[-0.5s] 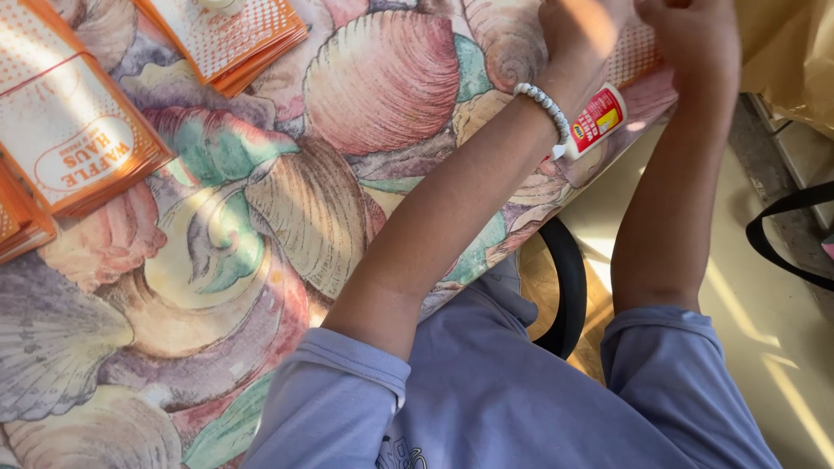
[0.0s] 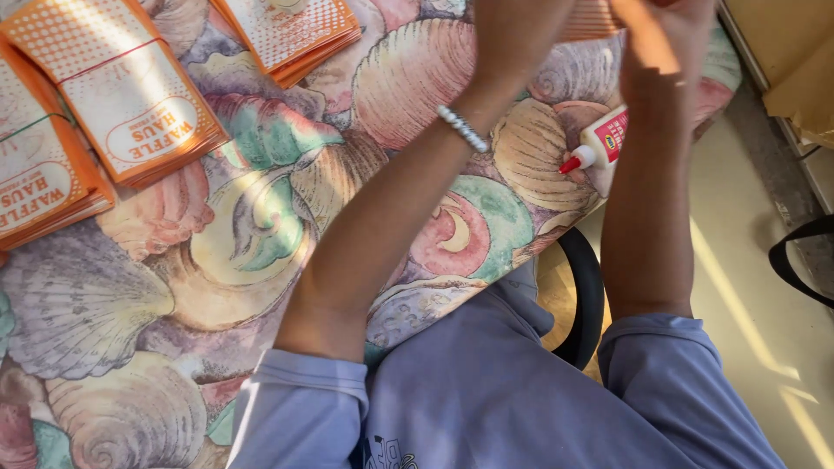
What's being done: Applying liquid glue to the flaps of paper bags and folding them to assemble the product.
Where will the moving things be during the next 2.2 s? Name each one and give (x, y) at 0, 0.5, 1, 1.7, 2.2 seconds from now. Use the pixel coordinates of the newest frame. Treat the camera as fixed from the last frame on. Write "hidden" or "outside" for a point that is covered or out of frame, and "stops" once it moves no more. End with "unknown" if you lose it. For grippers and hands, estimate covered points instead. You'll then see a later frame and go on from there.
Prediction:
stack of orange and white paper bags: (603, 50) (518, 28) (524, 30) (505, 24) (498, 20)

